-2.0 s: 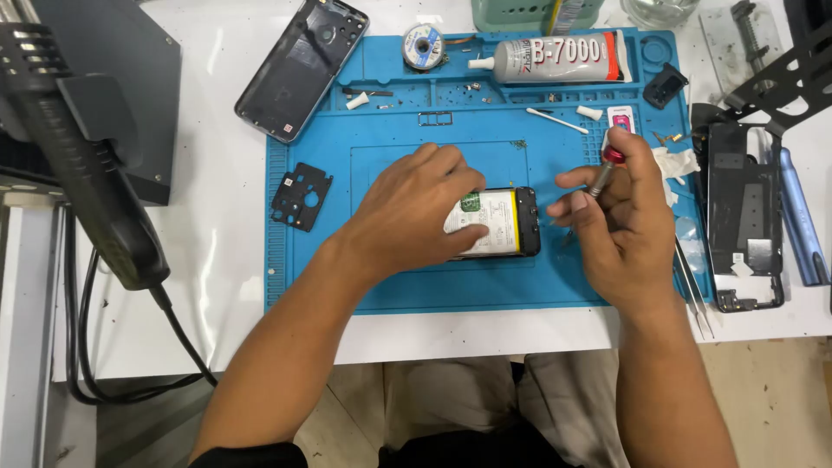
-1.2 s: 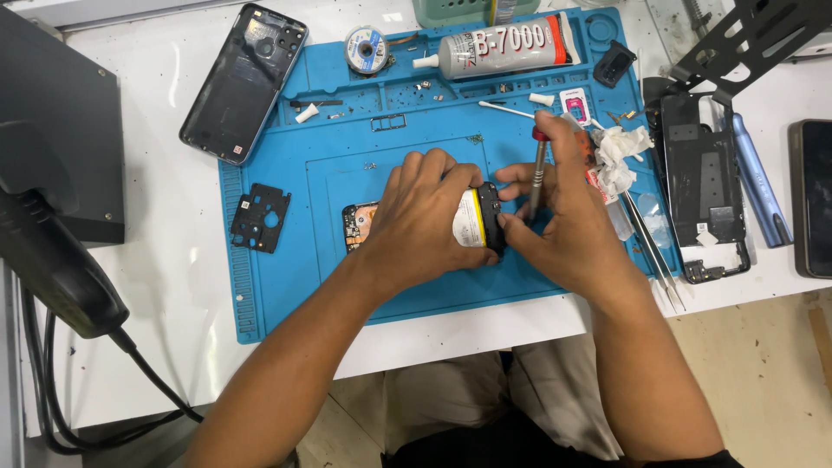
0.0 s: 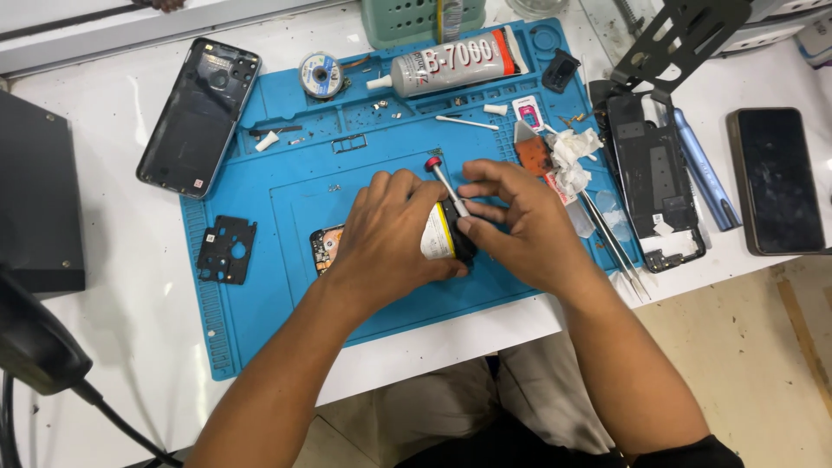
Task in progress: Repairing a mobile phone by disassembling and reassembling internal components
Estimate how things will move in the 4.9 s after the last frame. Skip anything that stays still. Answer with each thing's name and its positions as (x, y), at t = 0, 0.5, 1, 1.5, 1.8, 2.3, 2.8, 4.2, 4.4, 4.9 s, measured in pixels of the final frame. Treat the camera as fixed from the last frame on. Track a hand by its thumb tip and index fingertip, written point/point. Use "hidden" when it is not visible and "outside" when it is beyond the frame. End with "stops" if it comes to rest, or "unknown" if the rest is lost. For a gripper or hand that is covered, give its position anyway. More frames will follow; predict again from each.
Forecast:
opened smartphone with exposed battery: (394, 241) (396, 237) (412, 242) (394, 242) (389, 243) (399, 246) stops
silver screwdriver with red cap: (456, 203) (465, 198) (478, 187) (501, 185) (506, 184) (516, 174) stops
left hand: (459, 271)/(442, 200) (463, 254)/(447, 196) (454, 256)/(449, 197) (427, 228)/(433, 196) (437, 227)/(445, 199) (451, 226)/(448, 198) (449, 228)/(453, 205) (442, 226)/(448, 203) (443, 224)/(451, 200) (436, 223)/(440, 212)
right hand: (466, 227)/(467, 168) (482, 216)/(466, 177) (498, 203)/(484, 160) (510, 190)/(494, 144) (516, 189)/(499, 139) (524, 182)/(512, 133) (531, 180)/(514, 130) (527, 178)/(510, 125) (526, 174)/(509, 126) (523, 183)/(508, 130)

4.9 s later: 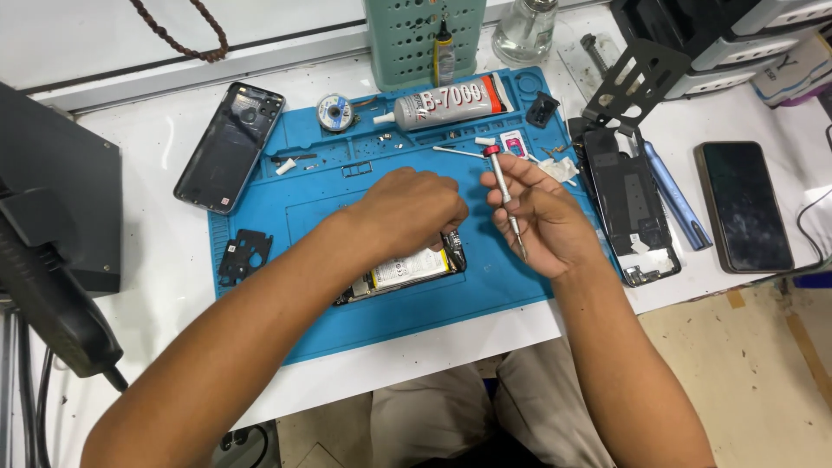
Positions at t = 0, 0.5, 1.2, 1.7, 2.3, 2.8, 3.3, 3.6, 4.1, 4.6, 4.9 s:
silver screwdriver with red cap: (507, 202) (511, 207) (505, 206) (496, 221) (497, 213) (495, 220) (493, 221) stops
black loudspeaker module: (451, 247) (416, 221) (447, 226) (453, 233) (446, 234) (440, 235) stops
left hand: (433, 244)/(436, 235) (392, 216)/(400, 217) (423, 215)/(422, 231) (426, 217)/(418, 246) (424, 217)/(423, 236) (446, 245)/(446, 213) (445, 247)/(446, 220) (442, 252)/(438, 225) stops
right hand: (511, 209)/(498, 163) (514, 207)/(498, 165) (509, 202)/(490, 172) (486, 225)/(472, 207) (475, 233)/(472, 199) (473, 235)/(469, 208) (475, 235)/(466, 208) (470, 235)/(464, 212) stops

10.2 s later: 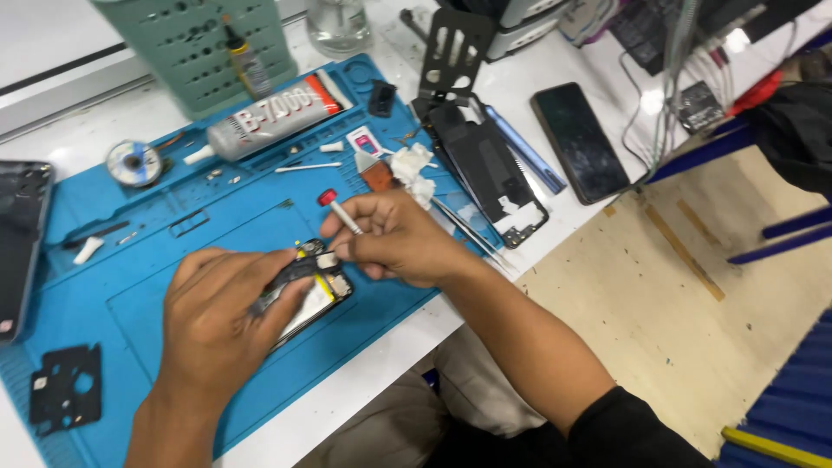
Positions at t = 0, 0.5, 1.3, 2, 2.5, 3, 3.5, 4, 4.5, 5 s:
opened smartphone with exposed battery: (278, 312) (278, 312) (278, 312) (274, 289) (266, 295) (263, 302) stops
silver screwdriver with red cap: (355, 230) (357, 228) (371, 203) (379, 190) (358, 202) (358, 207) (368, 220) (369, 217) (360, 225) (372, 211)
black loudspeaker module: (307, 268) (315, 267) (318, 238) (328, 182) (308, 189) stops
left hand: (307, 282)/(294, 259) (316, 275)/(312, 250) (311, 262)/(300, 240) (323, 300)/(287, 245) (330, 310)/(281, 254) (330, 313)/(279, 256) (330, 315)/(279, 257) (328, 314)/(291, 247) (324, 313)/(309, 249) (326, 317)/(305, 258)
right hand: (336, 249)/(325, 235) (341, 249)/(328, 234) (345, 220)/(344, 207) (362, 189)/(363, 181) (340, 200)/(339, 197) (340, 219)/(331, 204) (356, 220)/(333, 204) (367, 215)/(335, 193) (360, 227)/(329, 209) (367, 205)/(343, 188)

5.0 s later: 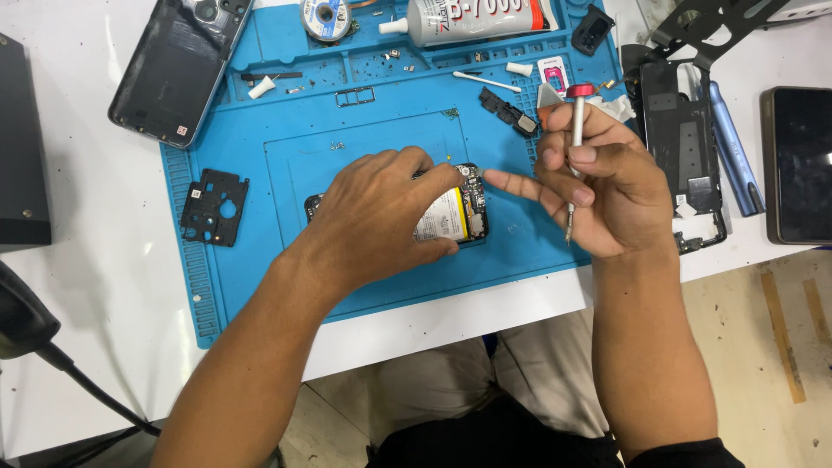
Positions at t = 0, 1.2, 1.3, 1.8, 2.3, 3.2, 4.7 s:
silver screwdriver with red cap: (575, 162) (579, 164) (578, 164) (577, 165) (571, 166) (543, 176) (551, 186)
left hand: (448, 252)/(455, 185) (446, 252)/(462, 175) (446, 251)/(463, 179) (448, 245)/(470, 183) (450, 241)/(472, 181) (440, 241)/(465, 166) (323, 114)/(326, 126)
right hand: (572, 154)/(553, 124) (584, 157)/(560, 125) (582, 157)/(559, 125) (583, 159)/(556, 127) (578, 158)/(549, 128) (508, 176)/(492, 155) (518, 180)/(502, 163)

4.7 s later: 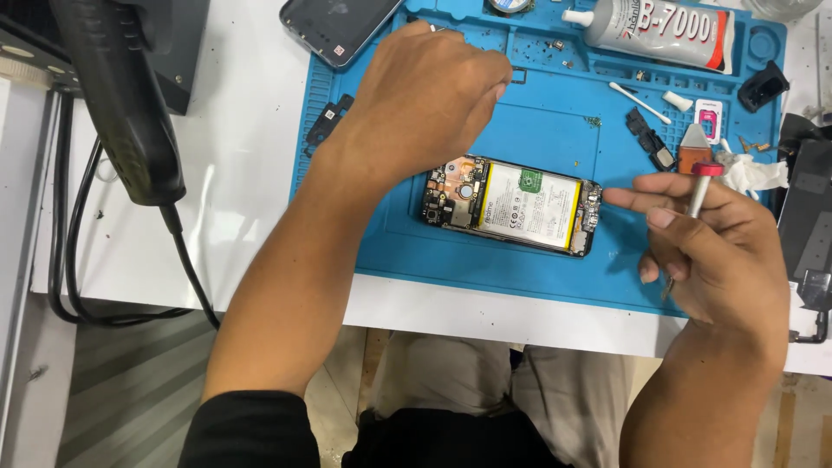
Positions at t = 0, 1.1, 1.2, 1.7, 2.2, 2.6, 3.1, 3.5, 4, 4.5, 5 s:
opened smartphone with exposed battery: (511, 204) (511, 204) (520, 205) (511, 201) (514, 205) (517, 201) (517, 201) (517, 201) (517, 201) (522, 200) (536, 190)
silver screwdriver with red cap: (688, 227) (665, 213) (668, 213) (672, 210) (688, 211) (717, 208) (709, 210) (709, 207) (724, 197) (691, 231) hidden
small charging circuit board: (591, 208) (591, 208) (591, 208) (585, 207) (596, 209) (540, 116) (417, 60) (408, 73) (411, 82) stops
left hand: (489, 80)/(483, 94) (543, 189)/(548, 148) (584, 244)/(593, 165) (576, 235)/(618, 186) (599, 241)/(640, 190) (547, 135)/(566, 95) (421, 89)/(430, 54) (404, 98)/(425, 61) (397, 110)/(416, 50) (473, 242)/(504, 157) (470, 216)/(541, 147)
right hand: (655, 210)/(638, 188) (612, 207)/(620, 180) (618, 203)/(625, 178) (625, 202)/(621, 176) (643, 198)/(642, 173) (672, 190)/(676, 169) (672, 184)/(673, 171) (670, 183)/(673, 169) (723, 176)/(716, 132) (686, 232)/(707, 202) (624, 210)/(643, 167)

